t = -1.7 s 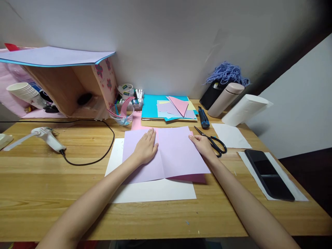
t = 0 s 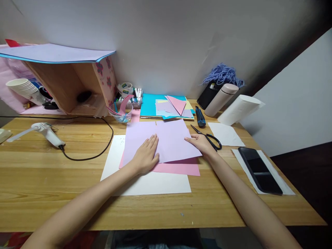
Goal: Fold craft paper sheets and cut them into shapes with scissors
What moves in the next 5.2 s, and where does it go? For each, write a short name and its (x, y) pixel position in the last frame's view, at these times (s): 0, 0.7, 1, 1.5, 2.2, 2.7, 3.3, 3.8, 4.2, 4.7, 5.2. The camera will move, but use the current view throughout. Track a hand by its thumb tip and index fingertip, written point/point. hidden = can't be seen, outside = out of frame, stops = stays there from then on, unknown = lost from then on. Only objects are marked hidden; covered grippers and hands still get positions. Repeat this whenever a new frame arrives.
lilac paper half-sheet: (175, 141) (178, 142) (190, 143) (170, 131) (153, 142) (154, 143) (161, 156) stops
left hand: (158, 154)/(160, 139) (158, 154)/(159, 139) (160, 154)/(159, 139) (151, 138)/(153, 143) (148, 139)/(153, 141) (149, 138)/(154, 141) (156, 146)/(152, 152) (156, 146)/(153, 151) (154, 144)/(152, 150) stops
right hand: (184, 139)/(183, 138) (189, 150)/(187, 146) (200, 153)/(199, 147) (176, 139)/(172, 136) (167, 157)/(153, 148) (166, 163)/(152, 150) (166, 150)/(164, 147) (167, 147)/(163, 147) (167, 149)/(163, 148) (167, 150)/(163, 148) (169, 145)/(164, 146)

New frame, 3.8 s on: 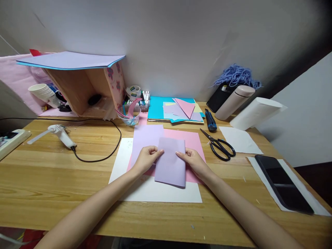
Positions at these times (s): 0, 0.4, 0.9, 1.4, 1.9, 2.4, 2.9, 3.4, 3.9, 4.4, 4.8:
lilac paper half-sheet: (171, 161) (170, 162) (170, 161) (169, 160) (170, 161) (170, 161) (169, 157) (169, 151) (170, 151) (169, 149) (169, 147)
right hand: (177, 152)/(172, 151) (176, 154)/(172, 153) (176, 155)/(172, 152) (178, 150)/(173, 150) (180, 148)/(181, 148) (183, 142)/(182, 148) (179, 149)/(180, 154) (178, 152)/(175, 152) (177, 153)/(175, 154) (177, 153)/(175, 155) (176, 154)/(175, 159)

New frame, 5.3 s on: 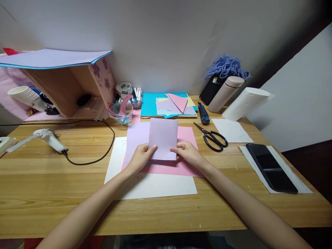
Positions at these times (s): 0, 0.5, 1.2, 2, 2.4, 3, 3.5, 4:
lilac paper half-sheet: (163, 139) (161, 137) (168, 136) (168, 135) (163, 134) (166, 129) (159, 134) (166, 131)
left hand: (159, 146)/(155, 154) (156, 144)/(153, 152) (157, 143)/(155, 145) (165, 152)/(163, 164) (161, 150)/(160, 160) (161, 149)/(161, 150) (160, 151)/(160, 155) (144, 139)/(143, 140)
right hand: (169, 148)/(171, 154) (168, 153)/(169, 158) (170, 145)/(173, 153) (167, 151)/(168, 156) (181, 138)/(182, 142) (178, 141)/(178, 143) (166, 151)/(168, 153) (172, 146)/(175, 147)

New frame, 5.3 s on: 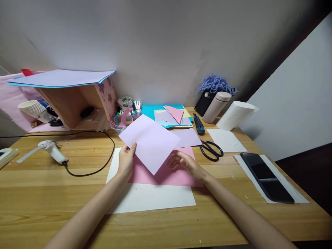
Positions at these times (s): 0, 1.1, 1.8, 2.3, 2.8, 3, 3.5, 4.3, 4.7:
lilac paper half-sheet: (150, 142) (162, 150) (150, 154) (156, 158) (158, 162) (158, 163) (158, 161) (159, 161) (161, 163)
left hand: (136, 143)/(136, 141) (145, 151)/(148, 151) (144, 147)/(151, 145) (153, 154)/(156, 153) (155, 156)/(155, 156) (155, 157)/(156, 156) (154, 154)/(155, 159) (152, 153)/(148, 162) (153, 154)/(148, 163)
right hand: (179, 159)/(167, 157) (179, 148)/(176, 145) (165, 169)/(153, 160) (166, 159)/(166, 147) (166, 158)/(163, 155) (166, 158)/(164, 155) (167, 158)/(164, 154) (169, 154)/(167, 156) (173, 149)/(172, 155)

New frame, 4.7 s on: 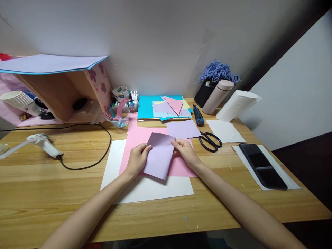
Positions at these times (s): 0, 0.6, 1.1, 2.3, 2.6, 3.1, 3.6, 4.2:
lilac paper half-sheet: (159, 156) (158, 154) (161, 150) (160, 140) (158, 139) (160, 142) (167, 136) (168, 137)
left hand: (151, 146)/(146, 155) (151, 147)/(144, 155) (156, 150)/(156, 155) (154, 148)/(152, 151) (153, 147)/(153, 149) (154, 148)/(151, 152) (164, 156)/(162, 163) (159, 153)/(157, 165)

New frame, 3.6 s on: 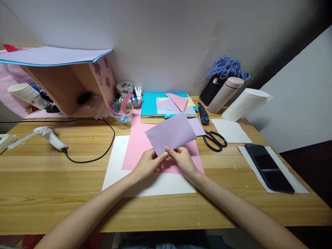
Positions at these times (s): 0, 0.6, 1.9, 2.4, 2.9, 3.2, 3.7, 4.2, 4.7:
lilac paper half-sheet: (171, 133) (172, 134) (164, 132) (166, 132) (156, 138) (158, 146) (166, 144) (162, 147) (163, 149)
left hand: (167, 153)/(164, 160) (163, 150)/(160, 161) (160, 147)/(159, 151) (148, 144)/(147, 146) (154, 142)/(152, 138) (154, 144)/(150, 137) (153, 151)/(153, 134) (152, 152)/(160, 142) (160, 141)/(162, 134)
right hand: (167, 148)/(165, 153) (165, 152)/(165, 157) (174, 144)/(175, 146) (175, 144)/(176, 146) (170, 149)/(166, 149) (173, 150)/(174, 153) (171, 151)/(176, 152) (180, 159)/(178, 159) (182, 133)/(188, 141)

